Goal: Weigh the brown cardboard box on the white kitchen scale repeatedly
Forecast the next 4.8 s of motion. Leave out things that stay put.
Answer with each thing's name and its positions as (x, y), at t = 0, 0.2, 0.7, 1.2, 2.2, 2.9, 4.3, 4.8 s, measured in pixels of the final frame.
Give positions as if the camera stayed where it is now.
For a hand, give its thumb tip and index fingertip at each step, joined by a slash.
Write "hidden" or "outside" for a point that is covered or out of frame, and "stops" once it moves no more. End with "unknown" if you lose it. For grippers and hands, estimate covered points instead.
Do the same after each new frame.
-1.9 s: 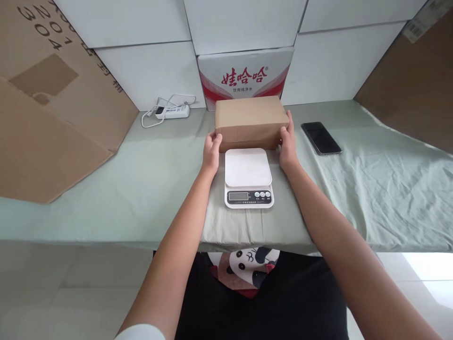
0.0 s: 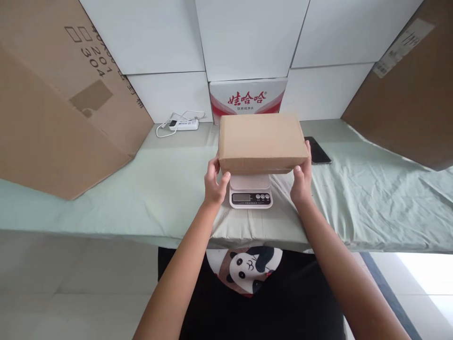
small brown cardboard box: (262, 144) (258, 152) (258, 154) (259, 117) (250, 134) (251, 129) (260, 141) (248, 132)
left hand: (229, 170)/(223, 157) (226, 172)/(221, 162) (224, 173)/(219, 160) (224, 139)/(221, 131) (199, 137)/(200, 134) (223, 140)/(225, 136) (217, 161)/(222, 147) (220, 139)/(218, 139)
right hand: (293, 168)/(300, 141) (293, 171)/(296, 146) (298, 169)/(300, 147) (292, 133)/(296, 108) (300, 134)/(300, 127) (276, 138)/(275, 120) unknown

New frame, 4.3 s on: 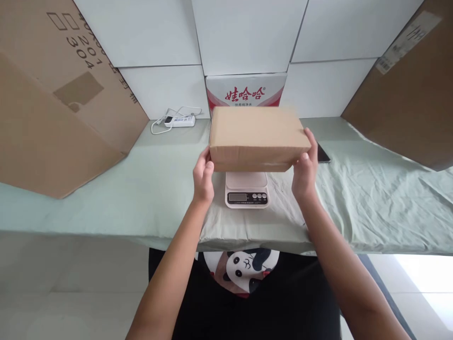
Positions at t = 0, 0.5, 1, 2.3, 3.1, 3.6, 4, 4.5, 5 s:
small brown cardboard box: (257, 139) (246, 129) (246, 133) (253, 132) (256, 151) (249, 125) (247, 131) (248, 131) (251, 130)
left hand: (211, 159)/(217, 144) (216, 136)/(215, 136) (209, 135)/(208, 136) (213, 154)/(218, 142) (216, 170)/(221, 159) (211, 129)/(220, 132) (213, 135)/(222, 137) (203, 134)/(206, 133) unknown

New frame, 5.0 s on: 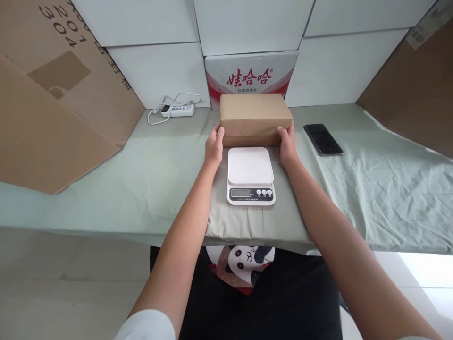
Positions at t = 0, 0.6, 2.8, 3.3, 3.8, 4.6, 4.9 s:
small brown cardboard box: (255, 119) (263, 143) (250, 122) (251, 122) (251, 113) (258, 146) (259, 146)
right hand: (276, 126)/(278, 111) (297, 164)/(308, 134) (277, 128)/(279, 111) (275, 129)/(284, 111) (274, 132)/(288, 104) (289, 170)/(304, 140) (294, 170)/(306, 141)

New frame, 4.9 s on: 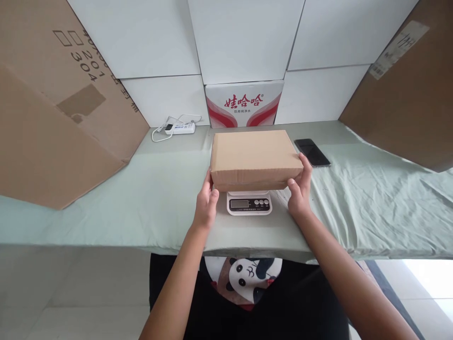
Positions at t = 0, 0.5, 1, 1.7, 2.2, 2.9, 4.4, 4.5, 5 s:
small brown cardboard box: (255, 161) (249, 130) (247, 138) stops
left hand: (216, 186)/(218, 166) (214, 142)/(222, 142) (214, 145)/(220, 144) (215, 145)/(222, 147) stops
right hand: (286, 181)/(295, 155) (277, 141)/(281, 120) (267, 144)/(274, 129) stops

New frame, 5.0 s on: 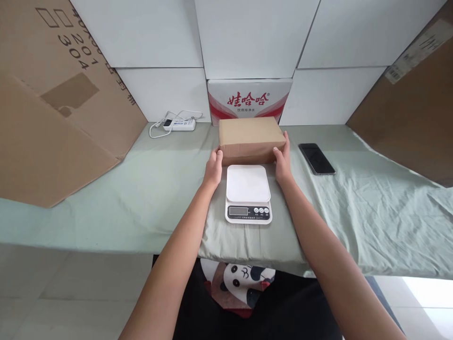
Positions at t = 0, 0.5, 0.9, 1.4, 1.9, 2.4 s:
small brown cardboard box: (251, 141) (249, 140) (252, 136) (255, 164) (256, 161) (249, 137)
left hand: (220, 146)/(223, 146) (220, 146)/(221, 145) (220, 145)/(223, 141) (214, 181)/(219, 167) (211, 176)/(218, 162) (215, 142)/(220, 145)
right hand: (271, 147)/(281, 130) (270, 148)/(279, 130) (276, 148)/(285, 127) (285, 181)/(297, 154) (294, 174)/(297, 149) (272, 147)/(278, 128)

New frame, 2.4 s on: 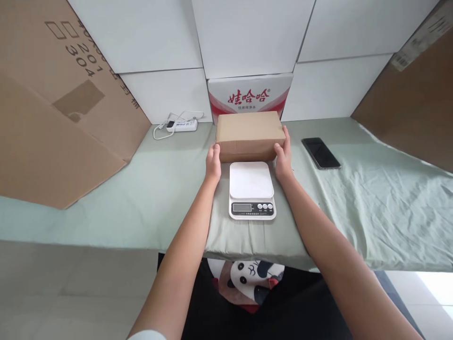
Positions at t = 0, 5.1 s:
right hand: (274, 145)/(279, 126) (284, 143)/(287, 131)

